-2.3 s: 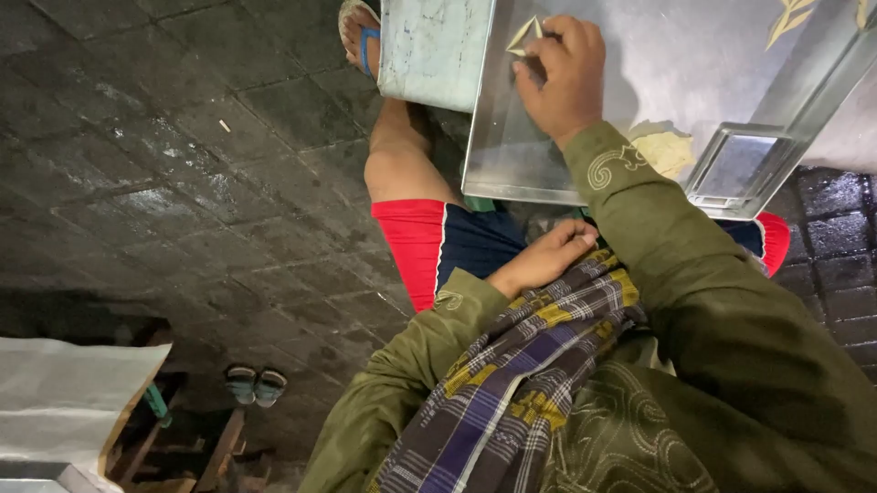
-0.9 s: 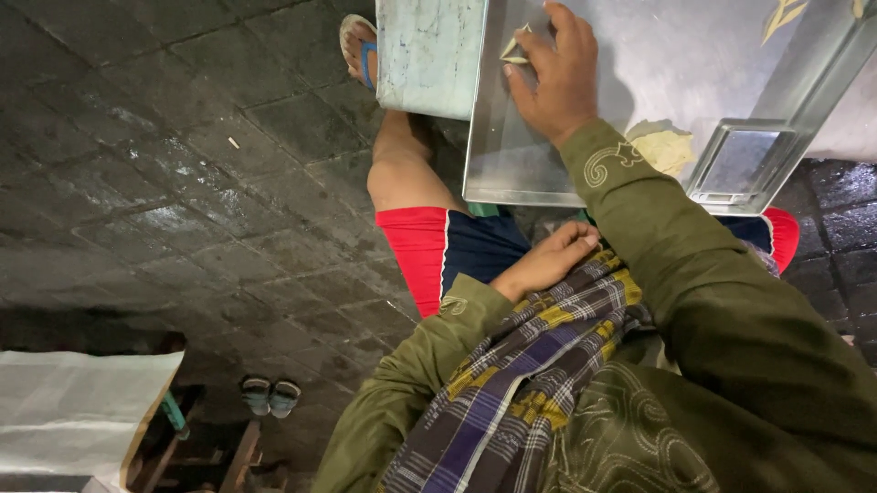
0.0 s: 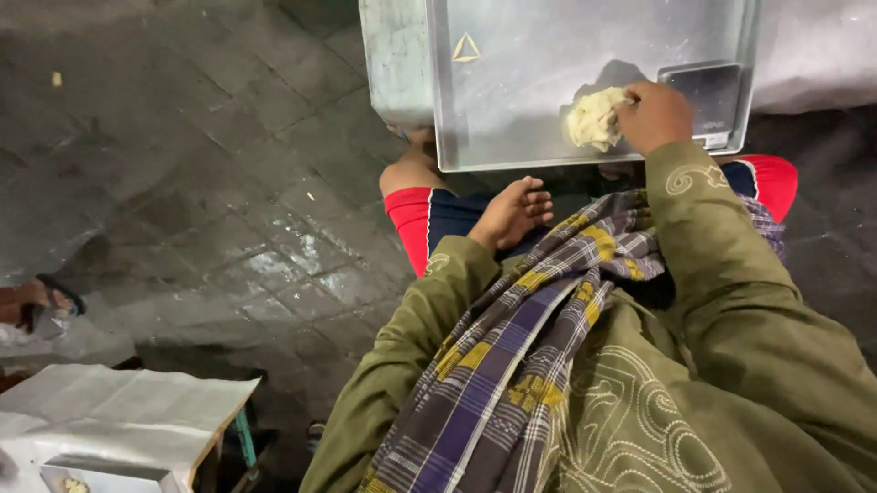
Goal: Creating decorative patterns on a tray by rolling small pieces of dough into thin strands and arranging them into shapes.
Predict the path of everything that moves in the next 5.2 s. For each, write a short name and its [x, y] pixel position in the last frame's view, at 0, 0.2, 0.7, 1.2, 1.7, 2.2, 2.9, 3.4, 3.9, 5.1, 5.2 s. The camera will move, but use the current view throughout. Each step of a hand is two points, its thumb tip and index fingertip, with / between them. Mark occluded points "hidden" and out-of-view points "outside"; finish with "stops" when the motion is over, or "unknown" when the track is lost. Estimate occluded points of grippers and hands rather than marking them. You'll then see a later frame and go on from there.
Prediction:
small dough piece: hidden hidden hidden [633, 90] [695, 94] [702, 94] [596, 184] [613, 175] [651, 110] [597, 188] [596, 195]
small dough piece: hidden hidden hidden hidden hidden hidden hidden [582, 194] [546, 191] [582, 187] [583, 192]
left hand: [529, 178]/[541, 184] [528, 178]/[540, 182] [524, 175]/[533, 177] [530, 173]/[538, 178] [534, 175]/[543, 178] [536, 177]/[540, 180] [595, 187]/[593, 165] [580, 192]/[582, 171] [547, 190]/[554, 177] [580, 191]/[579, 176] [581, 197]/[579, 185]
right hand: [619, 105]/[626, 92] [625, 99]/[623, 94] [625, 92]/[617, 82] [628, 100]/[626, 98] [707, 91]/[694, 89] [724, 94]/[718, 89] [600, 192]/[595, 186] [617, 176]/[617, 163] [658, 119]/[642, 112] [596, 190]/[591, 183] [593, 207]/[594, 193]

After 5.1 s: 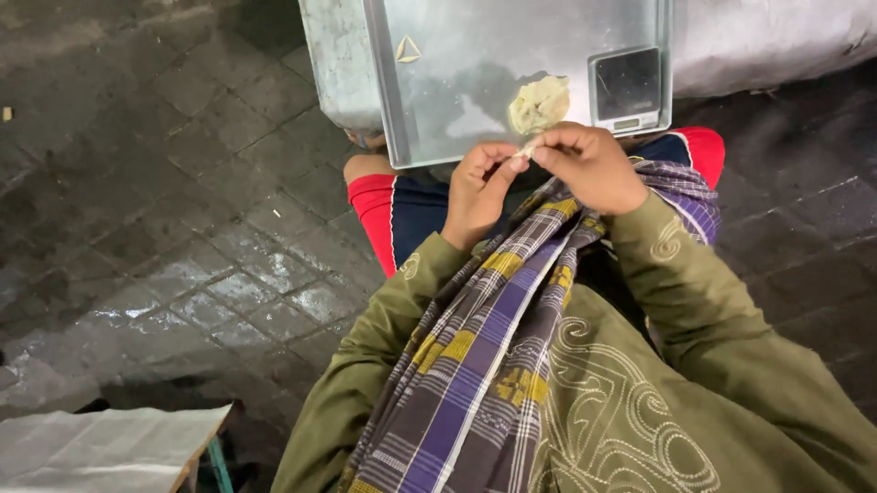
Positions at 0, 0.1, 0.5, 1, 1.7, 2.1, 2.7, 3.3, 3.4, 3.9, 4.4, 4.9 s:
small dough piece: [530, 151] [531, 158] [537, 149] [542, 140] [541, 146] [548, 148] [578, 116] [556, 151] [549, 152] [542, 167] hidden hidden
small dough piece: [519, 155] [521, 161] [518, 166] [491, 169] hidden hidden hidden hidden hidden hidden hidden hidden
left hand: [518, 159]/[516, 146] [520, 165]/[517, 154] [519, 165]/[517, 157] [487, 164]/[491, 159] [538, 142]/[539, 138] [540, 154]/[538, 165] [518, 127]/[515, 126] [482, 159]/[480, 162] [482, 159]/[483, 152] [491, 167]/[496, 159] [507, 171]/[507, 163] [514, 175]/[515, 176]
right hand: [529, 153]/[524, 147] [530, 170]/[528, 156] [522, 183]/[522, 162] [549, 143]/[543, 140] [542, 147]/[538, 136] [542, 154]/[542, 145] [588, 118]/[575, 110] [558, 137]/[557, 134] [550, 146]/[544, 144] [539, 158]/[536, 155] [515, 172]/[512, 161] [517, 161]/[522, 160]

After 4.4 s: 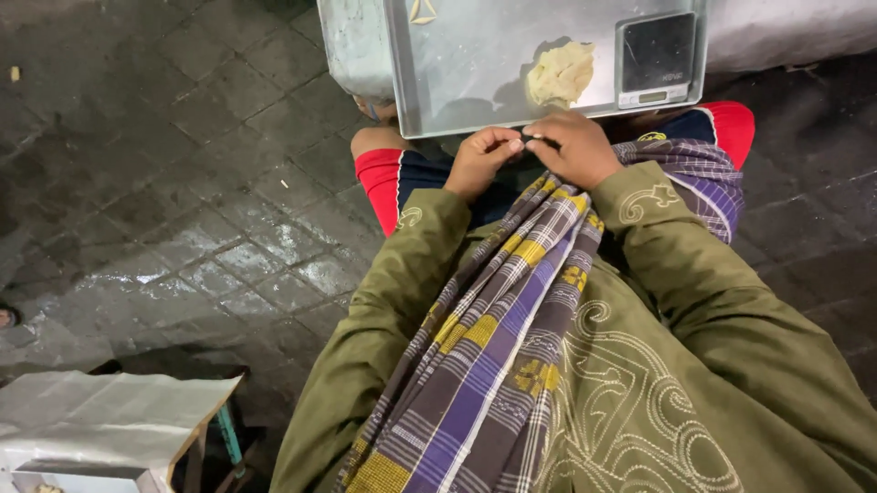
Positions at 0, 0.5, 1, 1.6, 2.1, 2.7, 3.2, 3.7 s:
left hand: [519, 142]/[520, 134] [526, 147]/[527, 148] [509, 142]/[522, 140] [507, 139]/[515, 128] [508, 132]/[509, 129] [507, 133]/[508, 126] [504, 136]/[511, 122] [498, 135]/[511, 123]
right hand: [528, 142]/[524, 131] [530, 131]/[535, 131] [584, 72]/[574, 78] [557, 128]/[552, 127] [561, 120]/[561, 113] [566, 116]/[563, 113] [567, 117]/[563, 113] [562, 122]/[558, 116]

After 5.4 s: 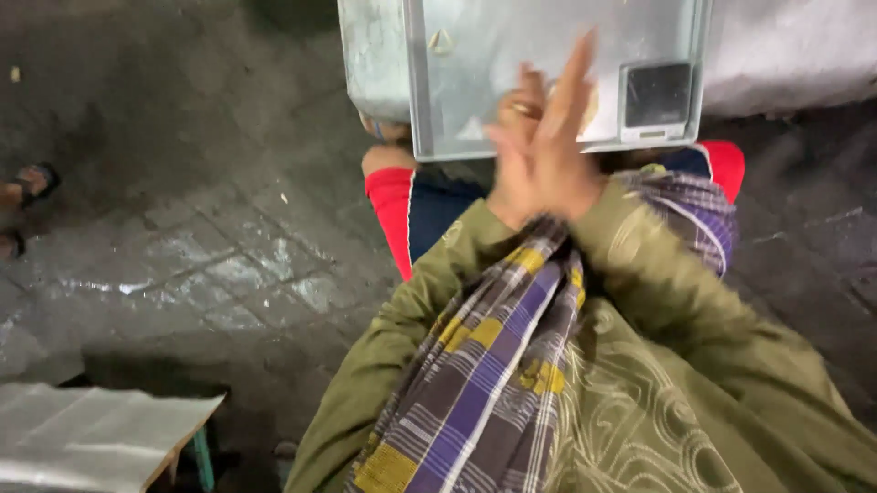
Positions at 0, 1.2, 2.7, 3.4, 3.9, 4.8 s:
small dough piece: hidden [502, 148] [457, 28] [455, 27] [455, 27] [452, 19]
left hand: [496, 131]/[541, 117] [434, 98]/[496, 90] [507, 153]/[506, 167] stops
right hand: [568, 108]/[582, 39] [501, 83]/[548, 26] [464, 29]/[468, 29] [462, 27]/[465, 27] [464, 29]/[461, 25] [456, 20]/[460, 15]

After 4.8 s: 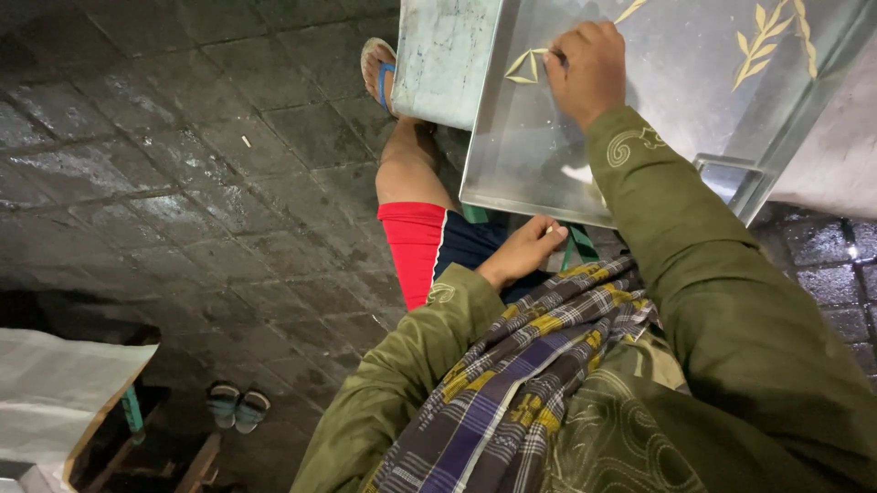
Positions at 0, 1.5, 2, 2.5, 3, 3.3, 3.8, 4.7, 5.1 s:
small dough piece: [551, 230] [586, 303] [614, 307] [605, 296] [597, 284] [592, 278] [570, 206] [543, 82] [544, 81]
left hand: [565, 229]/[556, 240] [556, 253]/[628, 238] [576, 263]/[684, 245] [665, 308]/[704, 242] [640, 308]/[693, 237] [558, 232]/[657, 194] [519, 189]/[580, 194] [570, 231]/[570, 236] [569, 229]/[569, 235]
right hand: [546, 54]/[554, 52] [593, 314]/[596, 312] [649, 327]/[634, 313] [786, 305]/[831, 235] [687, 268]/[745, 227] [709, 282]/[708, 260] [578, 215]/[576, 211] [551, 86]/[556, 86] [551, 85]/[555, 84]

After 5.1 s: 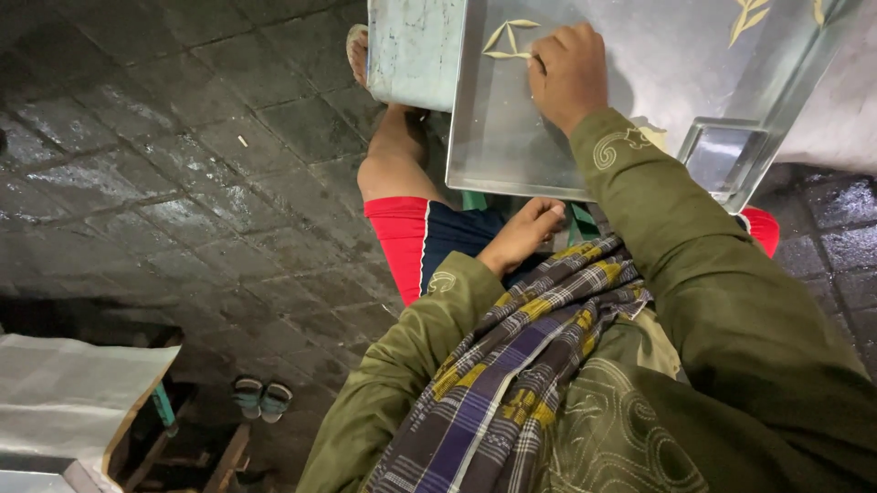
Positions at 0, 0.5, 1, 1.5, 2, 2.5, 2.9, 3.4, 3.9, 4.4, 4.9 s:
left hand: [561, 208]/[563, 214] [560, 207]/[562, 213] [561, 207]/[564, 212] [561, 207]/[565, 211] [562, 206]/[565, 211] [562, 207]/[565, 212] [564, 209]/[566, 214] [553, 209]/[551, 206] outside/[768, 490] outside [582, 304]/[611, 263]
right hand: [532, 58]/[536, 56] [529, 62]/[535, 56] [530, 59]/[535, 56] [527, 62]/[537, 58] [528, 58]/[536, 58] [533, 59]/[536, 55] [676, 51]/[659, 48] [636, 174]/[643, 170] [647, 153]/[656, 134] [642, 142]/[643, 147] [658, 136]/[657, 132]

